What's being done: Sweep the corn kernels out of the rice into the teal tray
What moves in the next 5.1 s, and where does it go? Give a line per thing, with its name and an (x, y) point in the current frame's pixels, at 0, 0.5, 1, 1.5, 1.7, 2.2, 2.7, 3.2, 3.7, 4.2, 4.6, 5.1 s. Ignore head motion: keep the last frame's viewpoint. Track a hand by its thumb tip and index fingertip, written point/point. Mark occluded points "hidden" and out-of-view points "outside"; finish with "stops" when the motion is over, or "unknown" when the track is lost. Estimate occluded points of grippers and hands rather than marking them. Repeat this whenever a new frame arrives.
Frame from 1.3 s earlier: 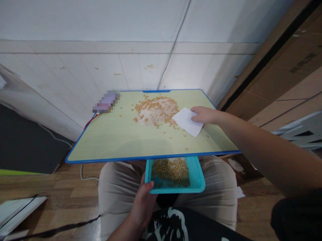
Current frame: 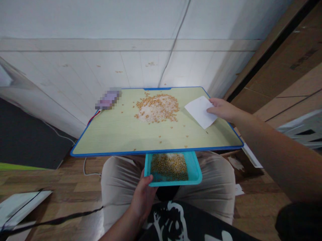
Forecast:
white scraper card: (201, 112) (185, 109) (124, 140) (135, 144) (144, 143) (165, 142) (179, 141) (187, 114) (185, 117) (181, 124) (180, 129) (197, 122)
teal plastic tray: (173, 168) (166, 170) (151, 170) (154, 171) (156, 170) (159, 171) (161, 171) (162, 171) (164, 171) stops
left hand: (153, 173)/(156, 160) (147, 177)/(149, 163) (132, 181)/(137, 165) (133, 180)/(138, 167) (136, 180)/(140, 167) (138, 179)/(142, 165) (141, 179)/(145, 166) (141, 179)/(146, 168) (144, 178)/(147, 163) stops
right hand: (205, 112)/(199, 108) (193, 110)/(188, 109) (133, 126)/(130, 132) (145, 135)/(139, 140) (153, 137)/(147, 140) (171, 138)/(167, 142) (187, 135)/(179, 139) (199, 112)/(192, 114) (197, 115)/(192, 117) (194, 124)/(190, 127) (195, 130)/(191, 133) (206, 119)/(204, 115)

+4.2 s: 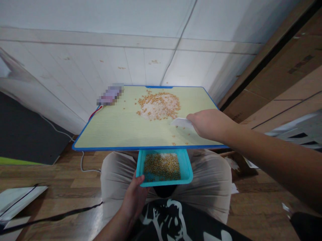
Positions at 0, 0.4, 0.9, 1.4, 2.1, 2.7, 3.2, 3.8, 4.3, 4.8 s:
white scraper card: (182, 123) (181, 127) (198, 121) (196, 128) (186, 131) (183, 133) (181, 130) (130, 144) (149, 140) (161, 140)
right hand: (195, 123)/(191, 126) (195, 128)/(191, 131) (207, 118)/(205, 115) (205, 125)/(198, 126) (193, 128)/(189, 128) (191, 130)/(186, 130) (189, 127)/(184, 126) (140, 130)/(139, 136) (158, 129)/(157, 134) (170, 129)/(168, 134)

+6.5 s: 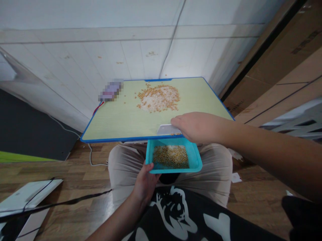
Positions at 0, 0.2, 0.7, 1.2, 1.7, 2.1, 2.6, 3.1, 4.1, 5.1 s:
white scraper card: (170, 130) (169, 129) (167, 132) (184, 125) (186, 108) (173, 103) (171, 103) (172, 104) (175, 113) (184, 109)
left hand: (154, 162)/(155, 151) (154, 162)/(156, 151) (154, 162)/(156, 151) (154, 162)/(157, 153) (155, 162)/(159, 151) (155, 162)/(159, 151) (155, 162)/(158, 151) (157, 160)/(159, 150) (160, 159)/(160, 150) (160, 155)/(164, 149)
right hand: (179, 131)/(176, 131) (177, 131)/(174, 130) (177, 132)/(174, 133) (191, 124)/(192, 128) (196, 103)/(194, 108) (183, 100)/(178, 101) (179, 102)/(176, 101) (179, 104)/(176, 102) (178, 113)/(174, 109) (184, 107)/(182, 98)

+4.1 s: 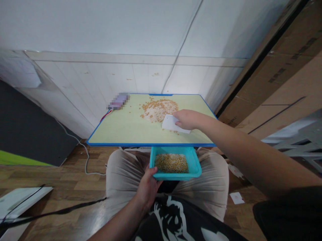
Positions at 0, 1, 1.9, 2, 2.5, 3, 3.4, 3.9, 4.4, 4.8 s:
white scraper card: (174, 124) (183, 121) (178, 124) (178, 125) (175, 128) (176, 133) (175, 136) (175, 134) (176, 137) (175, 121)
teal plastic tray: (175, 163) (175, 162) (170, 160) (170, 160) (170, 160) (169, 159) (169, 159) (169, 161) (169, 160) (165, 162)
left hand: (158, 166)/(159, 158) (158, 163)/(162, 157) (152, 160)/(156, 156) (152, 159)/(156, 156) (152, 159)/(156, 155) (153, 158)/(158, 153) (152, 159)/(157, 154) (153, 159)/(157, 154) (153, 159)/(157, 155) (149, 163)/(151, 157)
right hand: (177, 124)/(174, 121) (183, 119)/(182, 111) (180, 123)/(173, 114) (179, 124)/(172, 115) (176, 129)/(168, 120) (176, 133)/(167, 123) (176, 136)/(166, 127) (176, 132)/(168, 122) (182, 138)/(179, 134) (180, 122)/(176, 114)

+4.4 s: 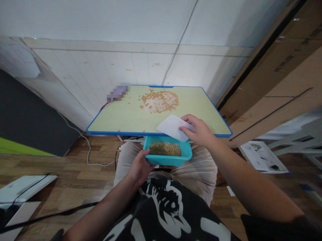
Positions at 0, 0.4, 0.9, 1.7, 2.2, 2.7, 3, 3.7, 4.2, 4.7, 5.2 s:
white scraper card: (175, 128) (174, 111) (152, 123) (153, 132) (155, 130) (142, 125) (130, 125) (136, 127) (163, 126) (183, 117) (202, 106)
teal plastic tray: (167, 150) (163, 152) (155, 150) (155, 151) (155, 151) (148, 150) (140, 148) (140, 148) (149, 150) (165, 152) (171, 152)
left hand: (151, 149)/(155, 145) (147, 152)/(150, 147) (139, 153)/(143, 146) (139, 152)/(143, 146) (138, 153)/(144, 147) (130, 153)/(136, 147) (123, 153)/(127, 145) (123, 153)/(127, 146) (132, 154)/(136, 147) (147, 152)/(152, 148) (154, 152)/(158, 147)
right hand: (180, 128)/(178, 125) (179, 112)/(175, 104) (157, 124)/(153, 125) (163, 132)/(154, 133) (164, 128)/(156, 130) (150, 123)/(142, 125) (138, 122)/(131, 125) (144, 126)/(137, 130) (170, 127)/(163, 130) (187, 115)/(185, 115) (209, 104)/(201, 104)

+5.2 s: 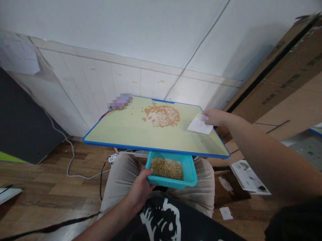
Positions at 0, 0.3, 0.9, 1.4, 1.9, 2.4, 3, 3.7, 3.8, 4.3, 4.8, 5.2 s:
white scraper card: (201, 124) (192, 114) (179, 112) (178, 114) (177, 115) (175, 116) (174, 116) (175, 118) (175, 118) (177, 120) (178, 123) (180, 125)
right hand: (208, 124)/(200, 122) (198, 110)/(194, 109) (184, 108)/(180, 108) (184, 110)/(180, 110) (184, 111)/(180, 111) (182, 114)/(176, 112) (182, 115)/(177, 113) (184, 118)/(178, 115) (184, 118)/(179, 116) (184, 120)/(180, 117) (185, 122)/(181, 120) (186, 124)/(184, 123)

